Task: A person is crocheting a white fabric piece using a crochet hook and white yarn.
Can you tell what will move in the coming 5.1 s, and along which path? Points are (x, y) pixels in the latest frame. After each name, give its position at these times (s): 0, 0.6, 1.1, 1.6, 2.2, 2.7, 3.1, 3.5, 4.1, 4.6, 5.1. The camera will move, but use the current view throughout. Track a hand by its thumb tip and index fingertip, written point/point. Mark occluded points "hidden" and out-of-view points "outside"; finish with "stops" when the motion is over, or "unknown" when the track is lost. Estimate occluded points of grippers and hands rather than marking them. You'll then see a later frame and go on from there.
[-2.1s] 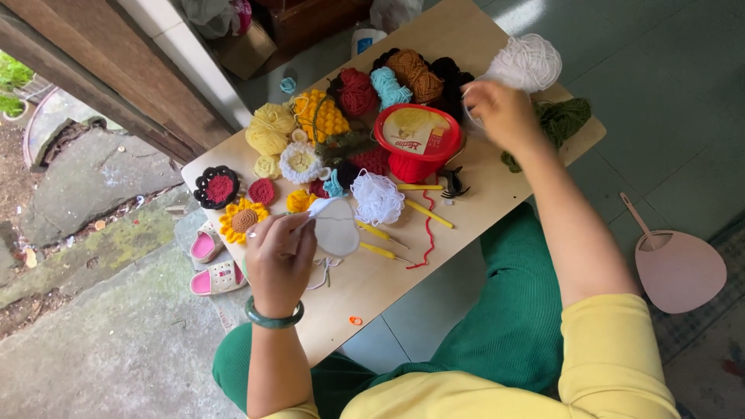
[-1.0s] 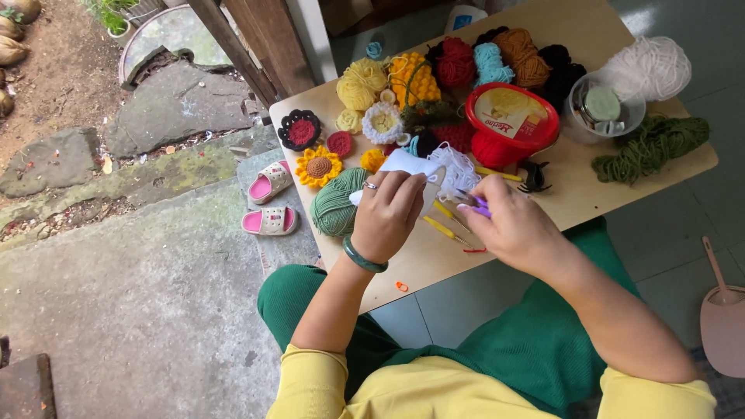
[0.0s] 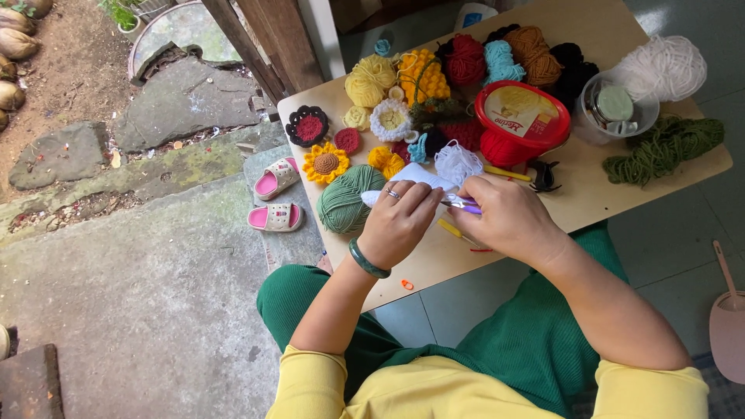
white crocheted fabric piece: (417, 180) (436, 211) (438, 235) (443, 246) (442, 240) (440, 236) (438, 243) (435, 245) (439, 241) stops
purple thread snips: (462, 204) (520, 155) hidden hidden hidden hidden hidden hidden hidden hidden hidden
left hand: (439, 197)/(438, 197) (416, 186)/(418, 179) (428, 201)/(431, 198) (439, 213)/(440, 208) (435, 207)/(437, 202) (432, 203)/(431, 201) (430, 206)/(429, 208) (431, 211)/(428, 213) (431, 211)/(431, 206) stops
right hand: (452, 211)/(464, 198) (504, 159)/(519, 152) (450, 191)/(445, 186) (447, 202)/(448, 207) (450, 196)/(447, 205) (451, 192)/(447, 206) (440, 202)/(436, 200) (438, 204)/(434, 203) (445, 204)/(442, 204) stops

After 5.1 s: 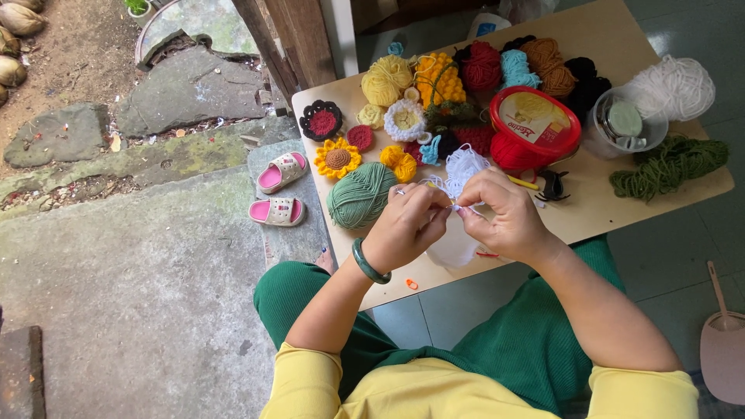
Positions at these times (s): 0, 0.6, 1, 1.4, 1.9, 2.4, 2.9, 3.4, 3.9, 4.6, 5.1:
white crocheted fabric piece: (454, 242) (456, 238) (458, 242) (454, 240) (463, 242) (458, 242) (449, 233) (454, 235) (448, 193) (437, 193) (435, 189)
left hand: (445, 213)/(448, 206) (441, 215)/(452, 209) (441, 217)/(455, 214) (440, 216)/(451, 213) (447, 219)/(451, 205) (443, 213)/(435, 193) (437, 201)/(418, 187) (449, 212)/(448, 207) (451, 232)/(458, 233) (396, 197)/(406, 187) (398, 196)/(386, 160)
right hand: (460, 208)/(458, 209) (463, 207)/(462, 209) (469, 207)/(465, 211) (463, 211)/(456, 206) (474, 192)/(476, 203) (464, 208)/(465, 220) (445, 219)/(457, 215) (463, 219)/(473, 226) (466, 212)/(472, 212) (478, 185)/(465, 187) (460, 196)/(469, 190)

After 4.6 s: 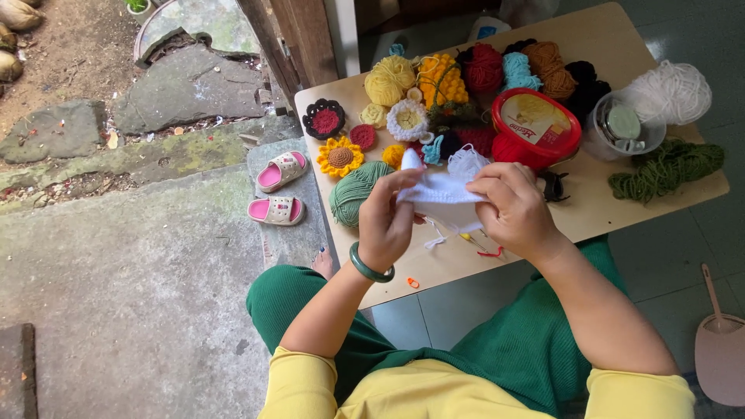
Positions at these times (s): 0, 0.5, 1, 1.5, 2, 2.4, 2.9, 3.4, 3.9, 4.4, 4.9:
white crocheted fabric piece: (442, 193) (440, 189) (440, 211) (445, 175) (434, 206) (442, 221) (450, 206) (425, 268) (422, 240) (441, 248) (428, 239)
short white yarn scrap: hidden hidden hidden (472, 181) (458, 207) (465, 226) (455, 238) (444, 252) (417, 274) stops
left hand: (402, 197)/(412, 187) (404, 196)/(392, 160) (416, 202)/(405, 195) (415, 185)/(398, 187) (389, 181)/(396, 192) (405, 195)/(406, 206) (414, 224)/(413, 209) (438, 254)/(441, 199) (408, 240)/(386, 223) (417, 220)/(419, 205) (419, 223)/(419, 192)
right hand: (484, 186)/(470, 188) (465, 197)/(474, 191) (468, 226)/(483, 183) (489, 160)/(481, 153) (485, 176)/(478, 180) (490, 187)/(482, 201) (486, 181)/(486, 178) (441, 246)/(436, 247) (455, 250)/(439, 191) (431, 223)/(431, 216) (427, 228)/(428, 222)

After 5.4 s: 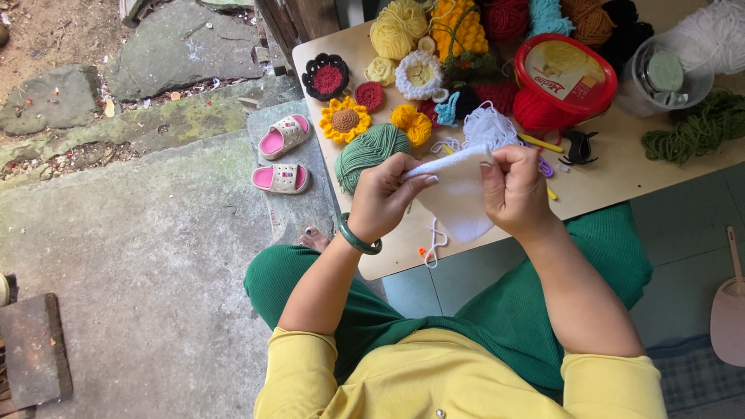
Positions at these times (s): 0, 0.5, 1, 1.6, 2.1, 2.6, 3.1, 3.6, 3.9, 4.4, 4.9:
white crocheted fabric piece: (456, 192) (467, 152) (479, 148) (448, 147) (438, 145) (451, 168) (455, 179) (447, 176) (455, 175) (457, 172) (459, 131)
left hand: (429, 179)/(425, 174) (471, 192)/(452, 170) (453, 202)/(475, 156) (434, 189)/(430, 126) (407, 157)/(402, 118) (396, 142)/(409, 143) (386, 149)/(402, 156) (375, 137)/(392, 154) (372, 141)/(398, 158) (386, 140)/(394, 139) (430, 167)/(429, 139)
right hand: (488, 163)/(496, 153) (519, 140)/(524, 134) (493, 135)/(491, 128) (463, 151)/(463, 159) (467, 160)/(497, 117) (511, 143)/(513, 133) (525, 143)/(509, 152) (502, 145)/(500, 167) (525, 139)/(514, 167) (527, 150)/(519, 170) (435, 203)/(430, 185)

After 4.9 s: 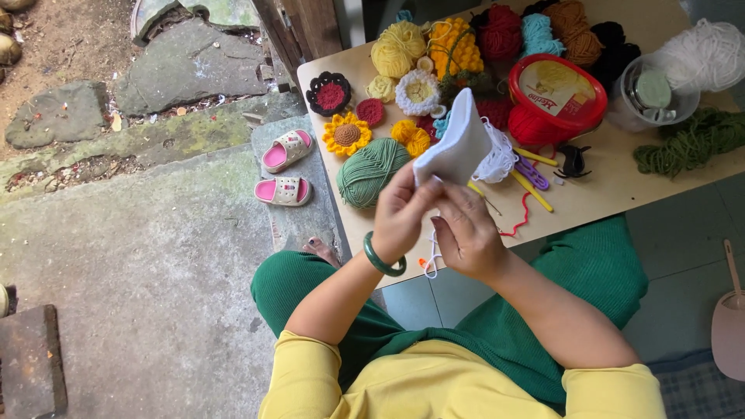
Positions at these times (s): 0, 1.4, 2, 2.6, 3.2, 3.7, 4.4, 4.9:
white crocheted fabric piece: (458, 145) (449, 209) (439, 215) (438, 213) (371, 130) (413, 125) (413, 132) (412, 136)
yellow-handled crochet hook: (477, 191) (477, 191) (477, 191) (477, 191) (477, 191) (477, 191) (475, 195) (488, 172)
left hand: (431, 180)/(429, 153) (431, 210)/(432, 170) (429, 209)/(432, 199) (430, 210)/(426, 204) (317, 145)/(319, 137) (358, 139)/(361, 129) stops
right hand: (435, 214)/(430, 197) (458, 194)/(457, 187) (442, 207)/(440, 201) (437, 205)/(435, 203) (542, 181)/(545, 182) (503, 222)/(504, 217) (494, 233)/(505, 235) (526, 200)/(533, 201)

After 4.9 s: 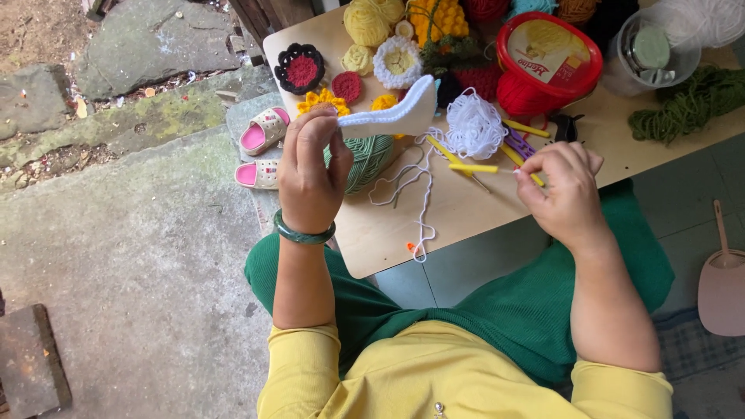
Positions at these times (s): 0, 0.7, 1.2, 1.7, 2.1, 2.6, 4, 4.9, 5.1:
white crocheted fabric piece: (393, 116) (474, 165) (489, 185) (483, 177) (478, 151) (474, 139) (480, 144) (475, 146) (478, 153)
yellow-handled crochet hook: (481, 169) (493, 338) (462, 326) (489, 244) (448, 191) (448, 189) (460, 190) (457, 195) (459, 199)
left hand: (332, 128)/(337, 116) (414, 154)/(413, 148) (440, 176)/(439, 161) (427, 171)/(422, 158) (425, 166)/(423, 154) (427, 171)/(428, 158) (430, 173)/(435, 164) (437, 181)/(435, 169) (439, 187)/(439, 176)
right hand: (519, 175)/(527, 176) (457, 293)/(450, 288) (466, 291)/(457, 290) (494, 218)/(471, 198) (455, 188)/(442, 156) (452, 189)/(441, 153) (460, 193)/(447, 161) (457, 194)/(450, 171) (458, 199)/(449, 180)

